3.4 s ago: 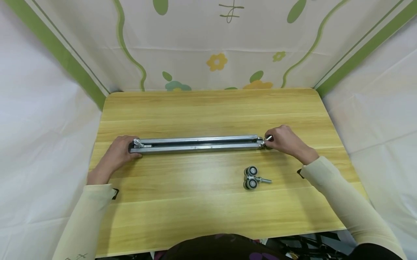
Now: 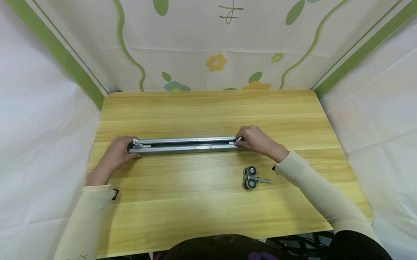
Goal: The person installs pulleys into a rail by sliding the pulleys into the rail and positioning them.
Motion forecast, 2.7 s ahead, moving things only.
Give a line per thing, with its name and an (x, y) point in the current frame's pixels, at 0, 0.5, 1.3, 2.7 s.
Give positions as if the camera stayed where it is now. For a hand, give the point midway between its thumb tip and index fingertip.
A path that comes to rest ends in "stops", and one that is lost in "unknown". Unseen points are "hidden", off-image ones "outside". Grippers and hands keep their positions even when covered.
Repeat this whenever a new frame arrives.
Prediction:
metal four-wheel pulley with bolt: (236, 142) (231, 142) (217, 142) hidden
right hand: (236, 143) (230, 144) (216, 144) unknown

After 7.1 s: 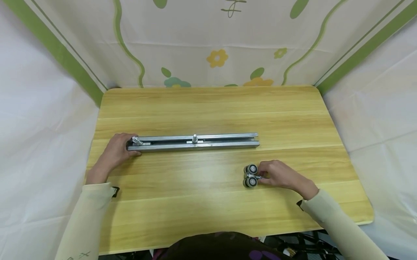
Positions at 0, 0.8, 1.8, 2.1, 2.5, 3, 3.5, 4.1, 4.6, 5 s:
metal four-wheel pulley with bolt: (251, 176) (251, 175) (259, 168) (259, 168) (260, 168) (259, 168) (259, 168) (260, 168) (267, 156) (268, 148)
right hand: (259, 182) (257, 178) (262, 170) (260, 169) (261, 170) (262, 169) (261, 169) (264, 169) (271, 157) (273, 148)

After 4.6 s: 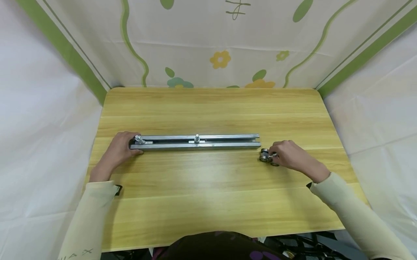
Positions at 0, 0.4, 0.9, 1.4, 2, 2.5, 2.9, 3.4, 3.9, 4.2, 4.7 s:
metal four-wheel pulley with bolt: (268, 157) (269, 149) (266, 144) (265, 142) (262, 142) (260, 141) (259, 140) (255, 141) (251, 141) (248, 140) hidden
right hand: (272, 157) (274, 149) (271, 144) (268, 142) (264, 142) (262, 142) (261, 143) (257, 143) (252, 142) (249, 143) unknown

